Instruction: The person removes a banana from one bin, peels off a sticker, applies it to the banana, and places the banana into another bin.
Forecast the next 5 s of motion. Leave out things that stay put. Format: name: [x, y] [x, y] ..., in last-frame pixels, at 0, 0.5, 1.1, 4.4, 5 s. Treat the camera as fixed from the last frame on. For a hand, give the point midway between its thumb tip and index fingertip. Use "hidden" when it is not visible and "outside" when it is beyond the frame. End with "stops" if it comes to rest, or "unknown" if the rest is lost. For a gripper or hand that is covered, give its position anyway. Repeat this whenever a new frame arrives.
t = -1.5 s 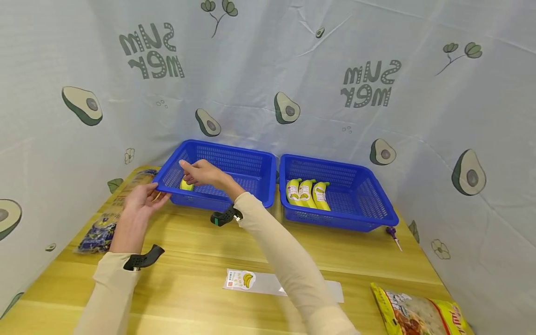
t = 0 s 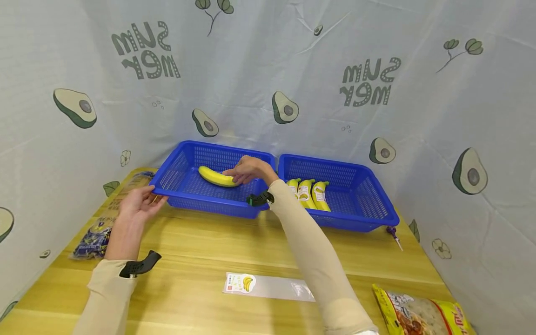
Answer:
yellow banana: [219, 179] [221, 179] [221, 179] [268, 232] [273, 242]
right hand: [235, 174] [236, 167] [233, 177] [292, 233] [295, 246]

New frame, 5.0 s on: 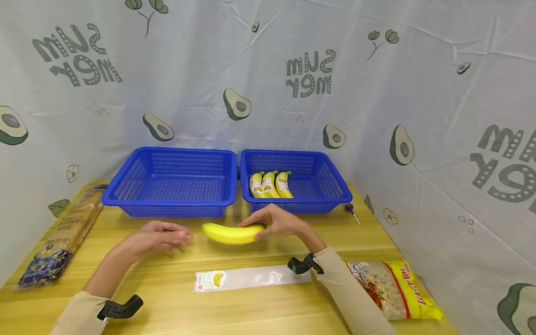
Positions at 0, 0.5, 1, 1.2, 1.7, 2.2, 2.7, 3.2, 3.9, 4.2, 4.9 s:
white sticker with banana picture: [210, 280] [210, 280] [211, 281] [211, 281] [211, 281] [215, 280] [228, 267] [232, 254] stops
long white sticker backing strip: [253, 277] [253, 277] [253, 277] [253, 277] [254, 280] [255, 274] [263, 258] [268, 258] [271, 257] [271, 256] [269, 252]
left hand: [195, 237] [211, 271] [212, 283] [211, 284] [210, 286] [219, 285] [233, 268] [230, 249] stops
right hand: [256, 235] [257, 239] [257, 241] [257, 241] [254, 241] [247, 244] [232, 253] [237, 248] [240, 252] [243, 252] [250, 249]

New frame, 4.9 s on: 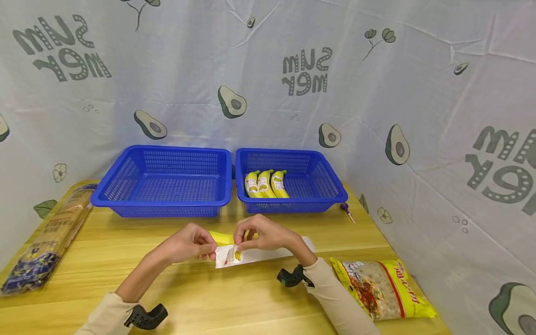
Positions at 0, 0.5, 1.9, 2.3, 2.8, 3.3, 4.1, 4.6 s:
yellow banana: [230, 241] [230, 241] [230, 241] [230, 241] [233, 243] [234, 242] [235, 243] [239, 248]
white sticker with banana picture: [232, 255] [235, 249] [235, 240] [234, 240] [234, 241] [233, 241] [235, 243] [237, 247]
long white sticker backing strip: [265, 253] [264, 274] stops
left hand: [226, 254] [222, 270] [232, 241] [232, 242] [232, 241] [239, 244] [237, 243] [237, 247]
right hand: [246, 250] [249, 244] [247, 234] [245, 234] [240, 240] [244, 244] [249, 246] [249, 248]

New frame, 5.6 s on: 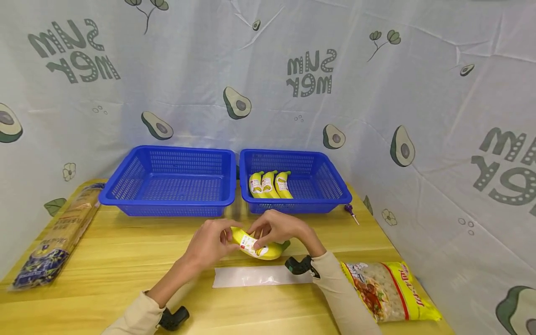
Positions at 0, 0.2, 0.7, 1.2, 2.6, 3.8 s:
yellow banana: [255, 247] [263, 238] [275, 216] [282, 197] [294, 173] [294, 183]
white sticker with banana picture: [253, 246] [264, 239] [276, 217] [282, 196] [293, 168] [293, 181]
left hand: [248, 239] [244, 232] [259, 216] [261, 208] [255, 199] [255, 199]
right hand: [260, 244] [271, 237] [285, 214] [292, 194] [303, 166] [305, 182]

